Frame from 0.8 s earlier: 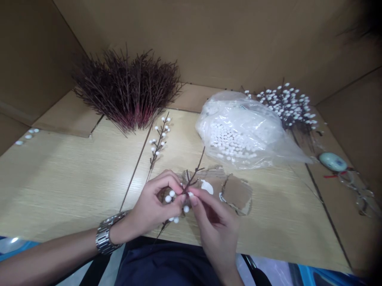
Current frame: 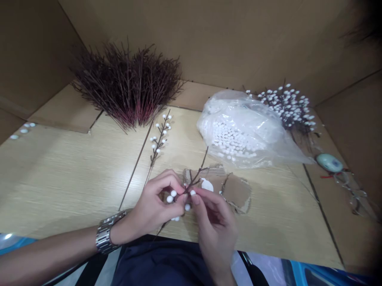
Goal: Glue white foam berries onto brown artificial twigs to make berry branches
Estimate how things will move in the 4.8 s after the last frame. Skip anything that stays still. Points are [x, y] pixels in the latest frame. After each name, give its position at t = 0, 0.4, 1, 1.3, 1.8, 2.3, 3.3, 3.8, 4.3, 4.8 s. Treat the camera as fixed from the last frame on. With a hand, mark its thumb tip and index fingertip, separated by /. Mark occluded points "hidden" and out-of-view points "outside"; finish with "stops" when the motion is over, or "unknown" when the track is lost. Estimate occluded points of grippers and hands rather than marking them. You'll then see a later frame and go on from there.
brown twig with white berries: [186, 191] [186, 190] [186, 189] [187, 190] [188, 190] [187, 189] [208, 212] [199, 210] [180, 202] [184, 205]
left hand: [186, 196]/[180, 200] [186, 195]/[182, 198] [187, 194]/[183, 198] [187, 195]/[185, 198] [188, 193]/[185, 196] [189, 192]/[187, 196] [199, 215]/[206, 199] [196, 208]/[196, 202] [190, 196]/[183, 202] [196, 199]/[183, 201]
right hand: [193, 198]/[194, 191] [192, 196]/[192, 190] [192, 194]/[192, 190] [195, 193]/[192, 190] [194, 195]/[193, 188] [193, 192]/[192, 187] [230, 179]/[234, 186] [210, 172]/[212, 182] [234, 144]/[228, 148] [225, 136]/[227, 136]

